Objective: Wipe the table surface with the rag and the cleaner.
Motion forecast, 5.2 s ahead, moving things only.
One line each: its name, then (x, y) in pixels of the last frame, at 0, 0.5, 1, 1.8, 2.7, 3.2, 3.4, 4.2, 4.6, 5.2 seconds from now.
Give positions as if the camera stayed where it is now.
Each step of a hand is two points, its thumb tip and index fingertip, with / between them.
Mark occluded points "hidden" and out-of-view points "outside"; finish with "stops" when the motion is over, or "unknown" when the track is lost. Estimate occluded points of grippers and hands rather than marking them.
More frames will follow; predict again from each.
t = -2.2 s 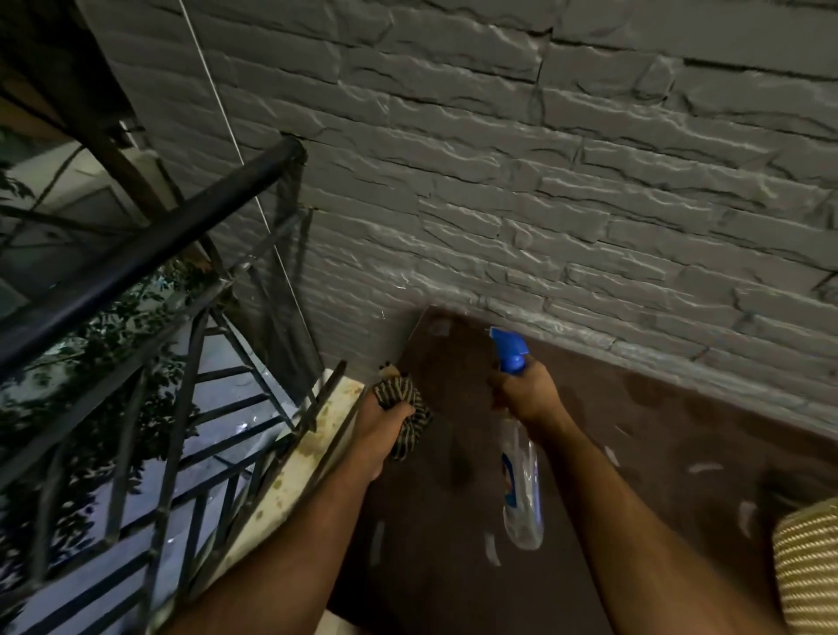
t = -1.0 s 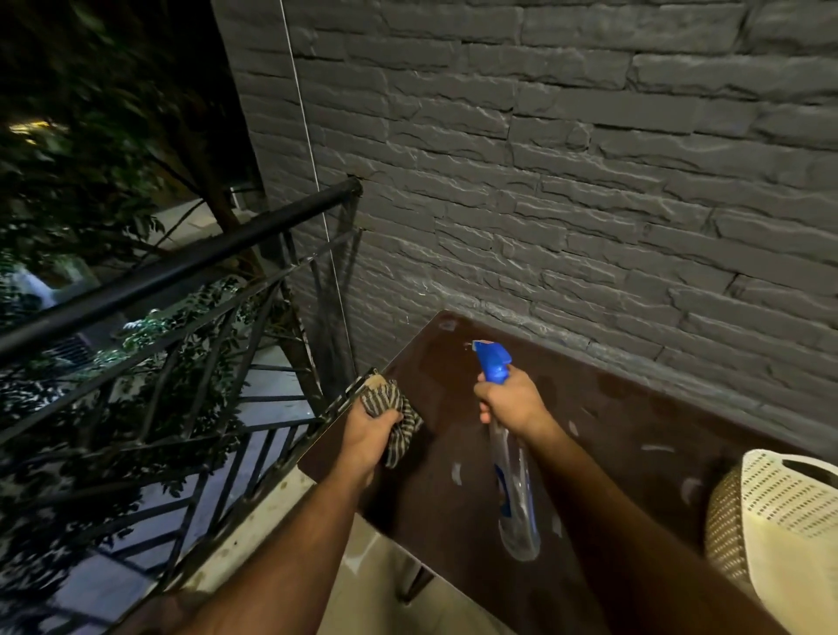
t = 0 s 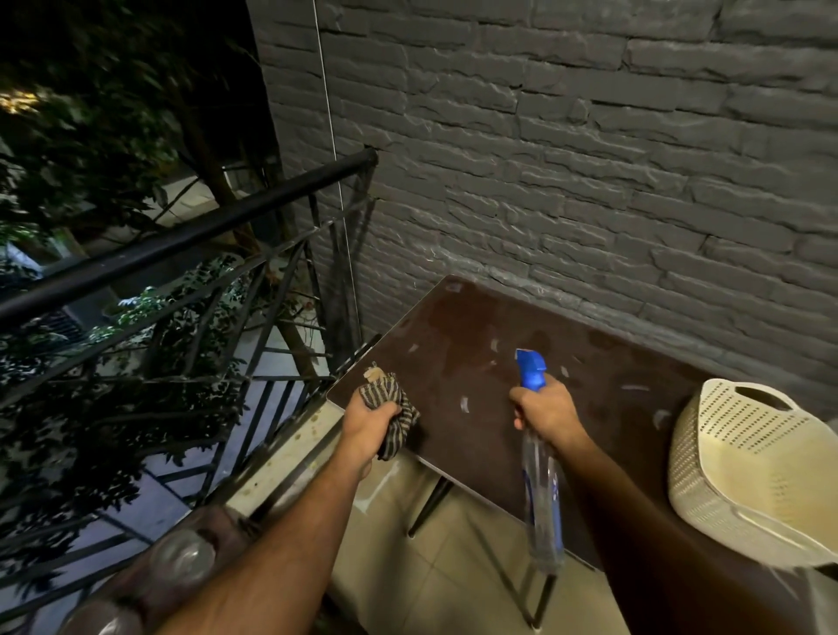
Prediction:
checkered rag: (390, 408) (393, 434) (367, 484) (422, 472) (472, 370) (456, 311) (459, 314) (437, 320) (421, 294) (452, 263)
clear spray bottle with blue nozzle: (538, 461) (528, 485) (512, 470) (596, 515) (642, 422) (606, 361) (598, 367) (526, 321) (502, 303) (487, 294)
left hand: (396, 406)/(387, 388) (402, 435)/(389, 418) (375, 479)/(355, 464) (430, 473)/(413, 454) (483, 367)/(470, 351) (463, 310)/(456, 298) (467, 313)/(461, 303) (445, 318)/(438, 308) (426, 295)/(422, 286) (455, 268)/(449, 261)
right hand: (515, 395)/(520, 394) (487, 426)/(490, 416) (465, 417)/(467, 403) (538, 451)/(543, 443) (618, 352)/(623, 354) (594, 304)/(600, 307) (585, 311)/(592, 318) (507, 278)/(509, 282) (489, 268)/(495, 265) (478, 261)/(484, 264)

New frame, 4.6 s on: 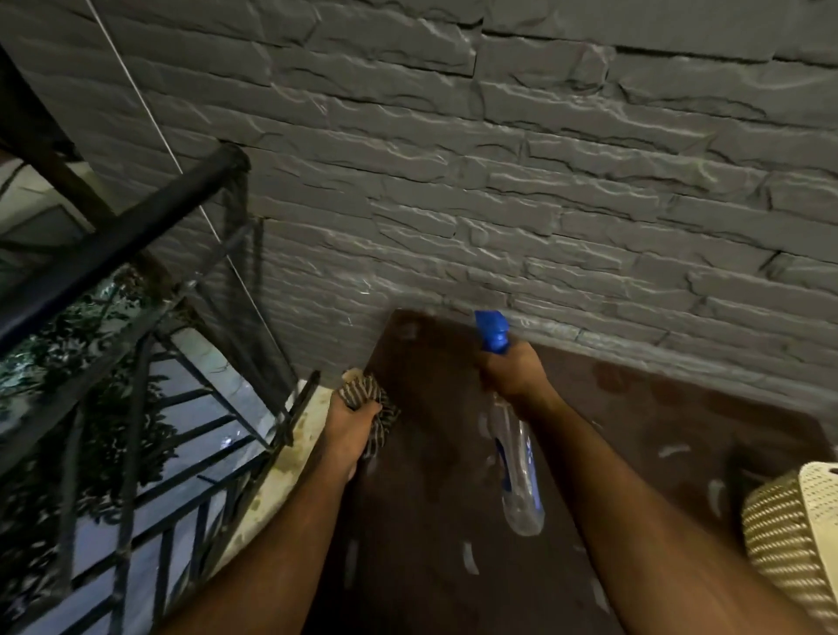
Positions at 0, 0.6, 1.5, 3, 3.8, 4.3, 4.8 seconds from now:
checkered rag: (368, 406) (399, 310) (412, 332) (435, 349) (422, 367) (411, 399) (401, 407)
clear spray bottle with blue nozzle: (509, 427) (472, 389) (470, 389) (476, 401) (463, 421) (468, 422) (463, 428)
left hand: (377, 407)/(368, 389) (407, 319)/(395, 307) (419, 337)/(406, 322) (441, 350)/(434, 329) (432, 370)/(430, 345) (411, 408)/(419, 384) (405, 419)/(414, 391)
right hand: (475, 363)/(483, 355) (447, 330)/(457, 333) (447, 334)/(453, 339) (453, 347)/(459, 352) (444, 363)/(449, 365) (448, 367)/(453, 370) (439, 371)/(445, 375)

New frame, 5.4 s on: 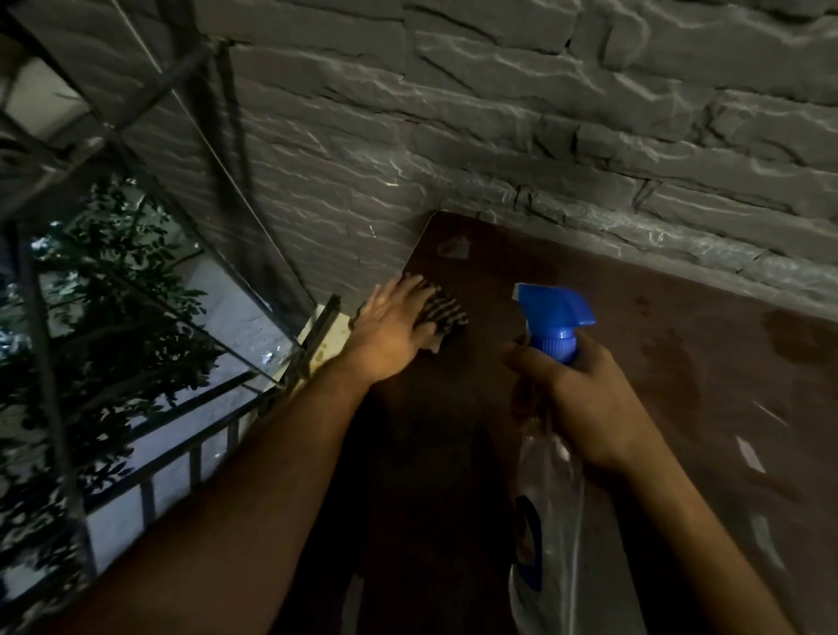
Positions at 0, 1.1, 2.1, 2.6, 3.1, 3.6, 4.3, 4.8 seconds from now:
checkered rag: (423, 316) (402, 435) (367, 432) (368, 481) (314, 582) (297, 552) (271, 610) (309, 634)
clear spray bottle with blue nozzle: (549, 461) (611, 603) (530, 592) (482, 614) outside outside outside outside
left hand: (430, 323)/(428, 286) (412, 445)/(397, 393) (384, 454)/(383, 402) (383, 488)/(381, 432) (329, 603)/(334, 528) (313, 576)/(306, 513) (285, 629)/(279, 557) outside/(321, 573)
right hand: (505, 346)/(514, 346) (524, 482)/(536, 470) (449, 463)/(454, 443) (396, 476)/(409, 451) (367, 519)/(379, 483) (336, 554)/(350, 517) outside/(352, 634) outside

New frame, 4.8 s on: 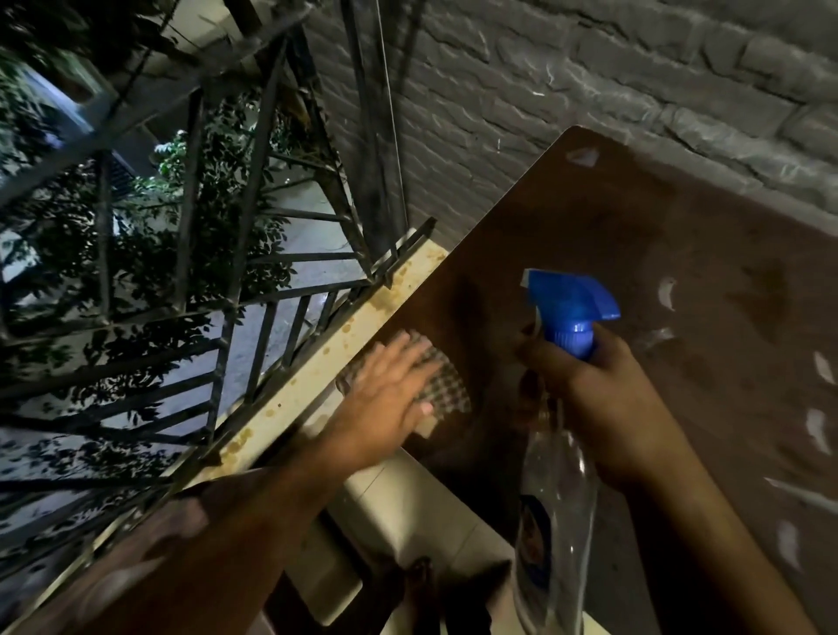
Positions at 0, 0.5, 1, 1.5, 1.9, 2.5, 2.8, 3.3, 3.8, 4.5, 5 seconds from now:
checkered rag: (420, 381) (454, 405) (459, 356) (550, 370) (573, 367) (563, 257) (575, 272) (612, 200) (631, 192) (609, 160) (639, 169)
clear spray bottle with blue nozzle: (558, 454) (632, 477) (699, 476) (764, 458) (802, 450) (796, 402) (815, 348) (803, 295) (811, 259) outside outside
left hand: (428, 392)/(437, 345) (457, 417)/(475, 376) (470, 371)/(474, 330) (555, 390)/(575, 354) (579, 386)/(589, 348) (578, 264)/(578, 232) (584, 288)/(591, 260) (629, 201)/(629, 171) (647, 199)/(648, 172) (631, 153)/(599, 130) (660, 157)/(629, 137)
right hand: (508, 345)/(517, 338) (593, 356)/(588, 355) (650, 359)/(648, 360) (717, 341)/(719, 346) (760, 339)/(752, 346) (776, 277)/(756, 302) (810, 235)/(771, 269) (801, 184)/(787, 219) (815, 141)/(808, 169) outside/(827, 184) outside/(832, 186)

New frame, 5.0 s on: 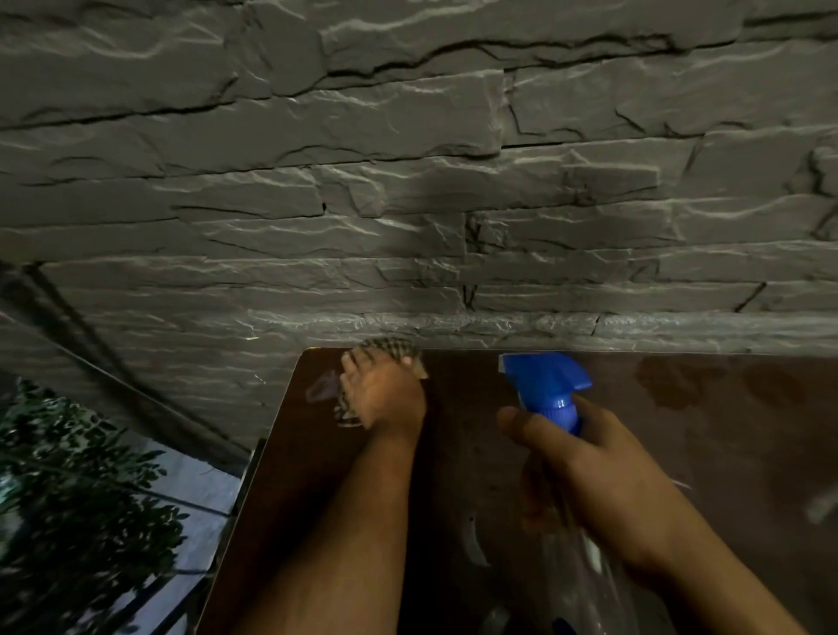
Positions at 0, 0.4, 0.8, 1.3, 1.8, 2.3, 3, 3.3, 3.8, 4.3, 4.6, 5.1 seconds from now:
checkered rag: (384, 373) (382, 373) (405, 375) (480, 413) (486, 405) (441, 375) (469, 447) (515, 511) (483, 558) (450, 516) (522, 631) outside
clear spray bottle with blue nozzle: (571, 528) (582, 538) (613, 548) (646, 591) (661, 586) (667, 612) outside outside outside outside outside outside
left hand: (393, 357)/(357, 346) (396, 363)/(370, 350) (419, 374)/(401, 352) (491, 415)/(480, 382) (497, 409)/(485, 381) (456, 374)/(440, 356) (467, 454)/(475, 422) (517, 528)/(527, 492) (491, 569)/(506, 530) (456, 514)/(461, 478) outside/(536, 589) outside
right hand: (495, 414)/(514, 433) (502, 422)/(521, 445) (523, 426)/(544, 456) (560, 427)/(577, 446) (577, 452)/(583, 477) (575, 473)/(590, 499) (622, 488)/(626, 506) (597, 506)/(605, 524) (597, 537)/(604, 545) (605, 584)/(613, 581) (603, 629)/(608, 621) outside

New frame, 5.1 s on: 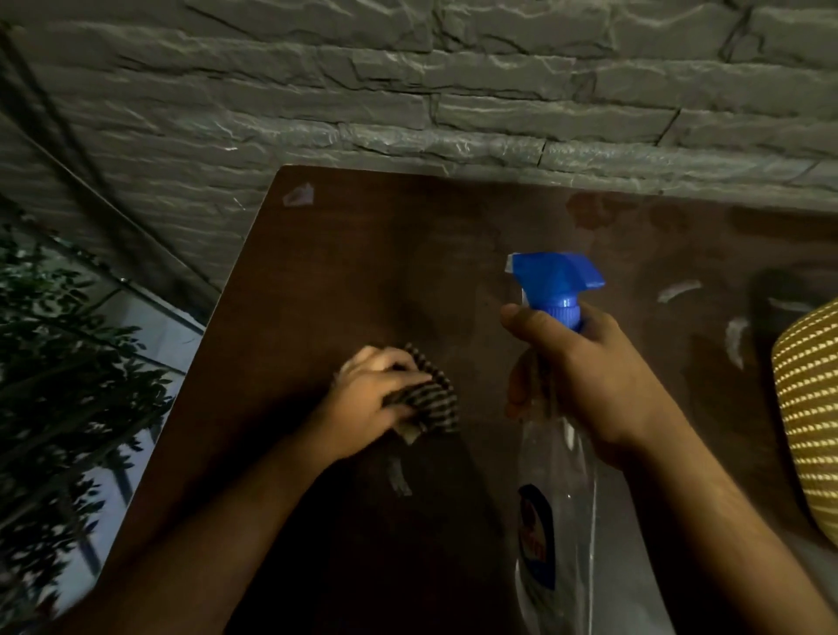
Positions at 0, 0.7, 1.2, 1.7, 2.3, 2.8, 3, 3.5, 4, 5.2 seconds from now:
checkered rag: (412, 393) (398, 347) (424, 409) (427, 470) (389, 623) outside (366, 546) (423, 509) (418, 397) (480, 194)
clear spray bottle with blue nozzle: (555, 440) (617, 538) (560, 612) outside outside outside outside outside (642, 579) (600, 269)
left hand: (415, 401)/(428, 372) (404, 350)/(402, 320) (430, 421)/(438, 388) (428, 472)/(435, 435) (397, 634)/(410, 581) outside/(421, 629) (372, 545)/(367, 502) (429, 510)/(424, 469) (425, 385)/(419, 352) (485, 187)/(473, 175)
right hand: (503, 312)/(512, 323) (550, 400)/(552, 408) (486, 458)/(500, 462) (493, 553)/(505, 545) outside outside outside outside (555, 432)/(568, 448) (572, 186)/(575, 224)

